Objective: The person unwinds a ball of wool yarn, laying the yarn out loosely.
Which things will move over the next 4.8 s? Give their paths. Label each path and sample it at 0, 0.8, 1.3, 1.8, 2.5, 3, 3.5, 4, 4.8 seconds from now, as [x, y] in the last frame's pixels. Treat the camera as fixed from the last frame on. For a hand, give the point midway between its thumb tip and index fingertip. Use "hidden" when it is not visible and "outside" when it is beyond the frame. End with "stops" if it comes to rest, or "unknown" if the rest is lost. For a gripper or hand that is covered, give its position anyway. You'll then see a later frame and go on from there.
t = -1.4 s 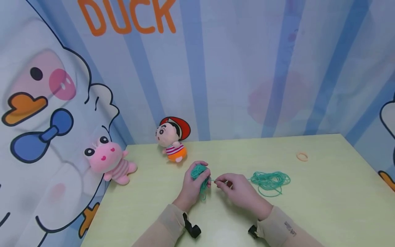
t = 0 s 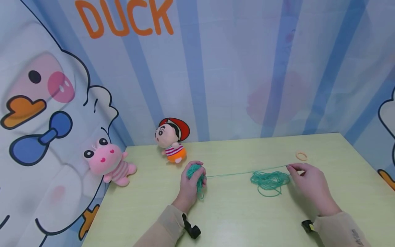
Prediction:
right hand: [279, 163] [240, 170] [212, 177] [230, 168] [272, 161] [278, 169] [233, 171] [211, 180] [246, 168]

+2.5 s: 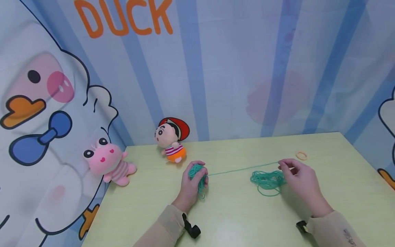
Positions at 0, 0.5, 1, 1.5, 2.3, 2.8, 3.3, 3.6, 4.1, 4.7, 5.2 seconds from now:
right hand: [272, 160] [278, 168] [233, 171] [211, 179] [246, 168] [272, 165] [273, 167] [241, 169] [213, 176] [243, 166] [271, 162]

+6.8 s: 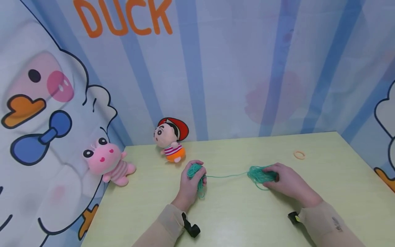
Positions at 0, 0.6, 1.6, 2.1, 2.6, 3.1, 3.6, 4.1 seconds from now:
right hand: [257, 174] [233, 165] [229, 159] [258, 154] [273, 163] [257, 161] [210, 171] [221, 169]

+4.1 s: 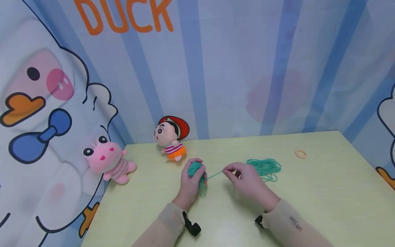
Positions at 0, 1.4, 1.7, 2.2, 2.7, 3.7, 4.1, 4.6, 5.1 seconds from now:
right hand: [222, 168] [264, 167] [226, 167] [214, 173] [243, 165] [275, 173] [240, 174] [218, 181] [238, 171]

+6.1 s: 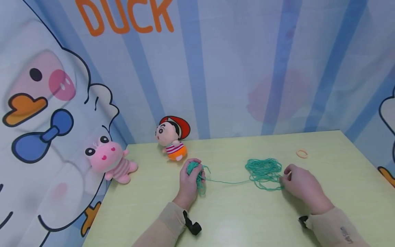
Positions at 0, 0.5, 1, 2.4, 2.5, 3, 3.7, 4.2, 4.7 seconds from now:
right hand: [274, 172] [218, 175] [220, 175] [267, 169] [255, 169] [210, 166] [235, 162] [269, 164] [275, 173]

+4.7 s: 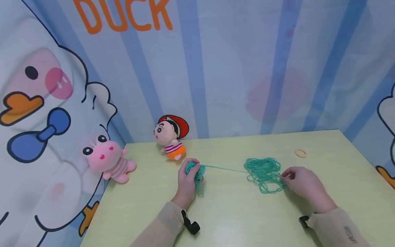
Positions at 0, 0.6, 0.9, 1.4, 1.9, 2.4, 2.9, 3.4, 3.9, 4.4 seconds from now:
right hand: [274, 173] [213, 166] [215, 165] [241, 158] [269, 165] [274, 173] [228, 171] [212, 175] [227, 166] [256, 163]

